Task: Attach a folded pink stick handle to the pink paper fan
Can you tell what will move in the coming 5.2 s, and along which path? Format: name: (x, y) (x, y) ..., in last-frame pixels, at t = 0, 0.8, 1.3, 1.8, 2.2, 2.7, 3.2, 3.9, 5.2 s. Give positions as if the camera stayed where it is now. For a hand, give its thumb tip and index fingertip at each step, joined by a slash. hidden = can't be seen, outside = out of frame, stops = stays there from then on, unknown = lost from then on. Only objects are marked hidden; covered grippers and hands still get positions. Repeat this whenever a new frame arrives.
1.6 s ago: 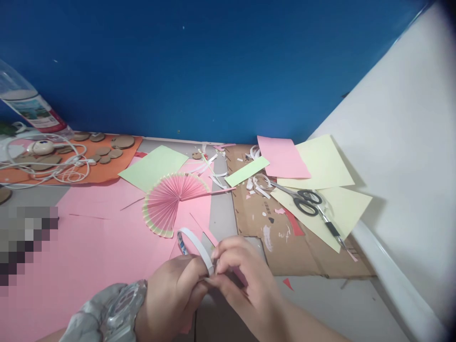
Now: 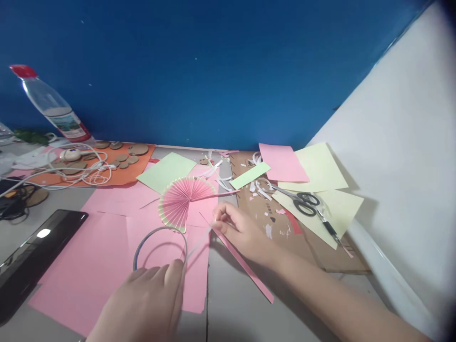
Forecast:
white tape roll: (161, 253) (165, 263) (183, 265) (196, 220) (234, 218) (215, 220) stops
pink pleated paper fan: (184, 200) (184, 200) (184, 200) (184, 200) (184, 200) (188, 210) stops
left hand: (159, 288)/(172, 289) (186, 271)/(184, 276) (199, 289)/(203, 298) (201, 273)/(207, 247) (171, 230)/(172, 205) (185, 241)/(186, 212) (193, 236)/(195, 203) (194, 243)/(195, 217) (185, 226)/(194, 218)
right hand: (213, 221)/(217, 225) (204, 208)/(198, 211) (209, 220)/(203, 219) (208, 239)/(210, 245) (228, 236)/(238, 249) (209, 236)/(208, 238) (205, 239)/(207, 242) stops

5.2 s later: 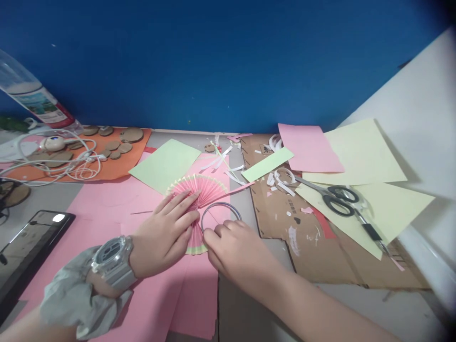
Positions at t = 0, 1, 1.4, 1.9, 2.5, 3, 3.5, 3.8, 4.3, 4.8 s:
pink pleated paper fan: (195, 206) (200, 206) (199, 204) (198, 204) (198, 205) (197, 205) (196, 206) (196, 206) (199, 211) (205, 210)
left hand: (189, 230)/(200, 218) (193, 230)/(208, 224) (193, 230)/(207, 222) (186, 227)/(205, 214) (191, 231)/(207, 221) (193, 232)/(208, 218) (191, 232)/(204, 221) (193, 231)/(206, 220) (193, 204)/(192, 209) (200, 211)/(193, 216)

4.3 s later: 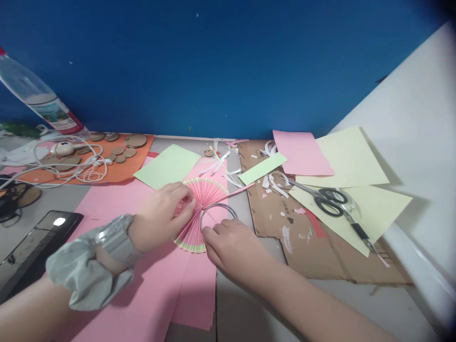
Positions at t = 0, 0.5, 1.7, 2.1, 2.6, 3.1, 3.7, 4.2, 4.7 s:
white tape roll: (219, 221) (219, 222) (224, 232) (227, 235) (225, 243) (225, 250) (215, 258) stops
long narrow pink paper strip: hidden hidden outside outside outside (223, 336) stops
left hand: (194, 204)/(193, 209) (200, 211)/(193, 216) (197, 214)/(193, 217) stops
right hand: (212, 240)/(213, 244) (213, 242)/(212, 242) (225, 252)/(218, 251) (232, 260)/(226, 261) (239, 275)/(225, 274) (233, 284)/(224, 281) (207, 277)/(212, 254) (204, 270)/(208, 253) (205, 268)/(207, 249)

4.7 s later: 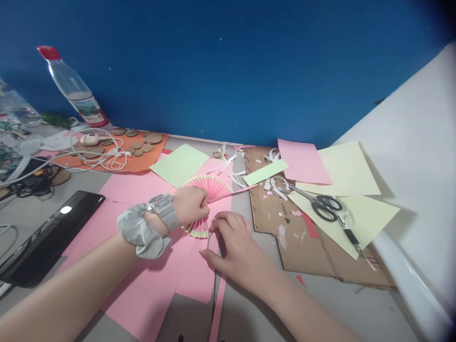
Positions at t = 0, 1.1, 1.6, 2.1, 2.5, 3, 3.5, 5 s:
white tape roll: (217, 245) (221, 247) (240, 230) (277, 194) (262, 197) (264, 195) (274, 194) (210, 204)
left hand: (204, 205)/(201, 209) (206, 206)/(202, 209) (212, 200)/(201, 207) (202, 194)/(195, 206) (225, 204)/(233, 249) (234, 282)/(263, 275) (225, 287)/(242, 289) (213, 225)/(218, 229)
right hand: (208, 250)/(211, 234) (215, 241)/(221, 236) (236, 240)/(236, 251) (300, 227)/(275, 228) (277, 226)/(255, 227) (273, 221)/(266, 227) (283, 216)/(278, 221) unknown

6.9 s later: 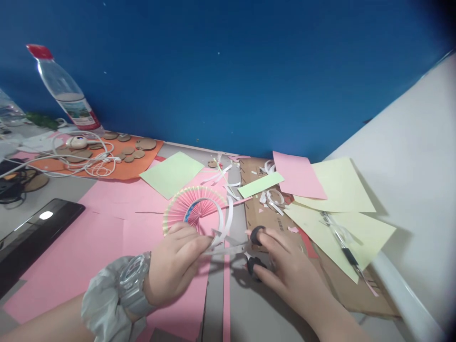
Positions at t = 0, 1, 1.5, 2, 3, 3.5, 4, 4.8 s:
white tape roll: (204, 220) (202, 223) (201, 221) (203, 222) (200, 224) (196, 210) (164, 174) (163, 170)
black-handled scissors: (244, 250) (240, 252) (238, 253) (239, 257) (237, 268) (240, 283) (255, 288) (245, 260)
short piece of white tape: hidden hidden hidden hidden (214, 232) (208, 248) (210, 258) (203, 239)
left hand: (201, 252)/(215, 248) (203, 244)/(207, 254) (202, 242)/(202, 257) (201, 242)/(201, 258) (201, 238)/(195, 256) (193, 226)/(188, 245) (171, 177)/(164, 179) (193, 222)/(192, 229)
right hand: (259, 260)/(252, 245) (254, 261)/(254, 259) (252, 262)/(254, 264) (251, 265)/(254, 267) (253, 274)/(252, 268) (252, 277)/(250, 270) (264, 280)/(264, 273) (260, 263)/(258, 251)

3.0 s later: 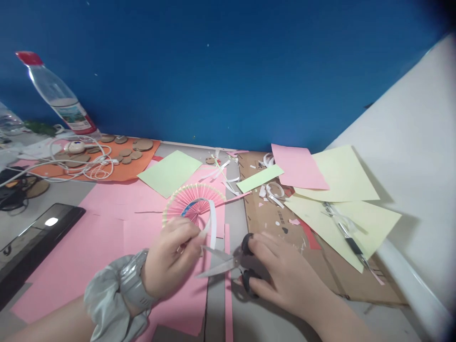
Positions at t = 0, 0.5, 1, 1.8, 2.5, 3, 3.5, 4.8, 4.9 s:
white tape roll: (195, 220) (191, 207) (161, 173) (159, 169) stops
pink pleated paper fan: (191, 209) (191, 209) (191, 209) (191, 209) (191, 209) (191, 209) (191, 209) (208, 225) (208, 224)
black-handled scissors: (236, 262) (237, 276) (250, 278) (243, 253) (314, 211) (318, 217) stops
short piece of white tape: (213, 228) (206, 244) (208, 253) (200, 235) (204, 234) (254, 322) (263, 217) (239, 225) (245, 223)
left hand: (198, 234)/(193, 252) (190, 222)/(186, 241) (168, 176)/(162, 178) (189, 219)/(189, 226) (194, 221)/(197, 216) unknown
right hand: (253, 268)/(252, 261) (252, 270)/(249, 263) (263, 273)/(262, 265) (260, 256)/(258, 244) (321, 220)/(329, 211) (265, 314)/(244, 312) (264, 218)/(264, 235) (242, 228)/(242, 241) (247, 224)/(245, 238)

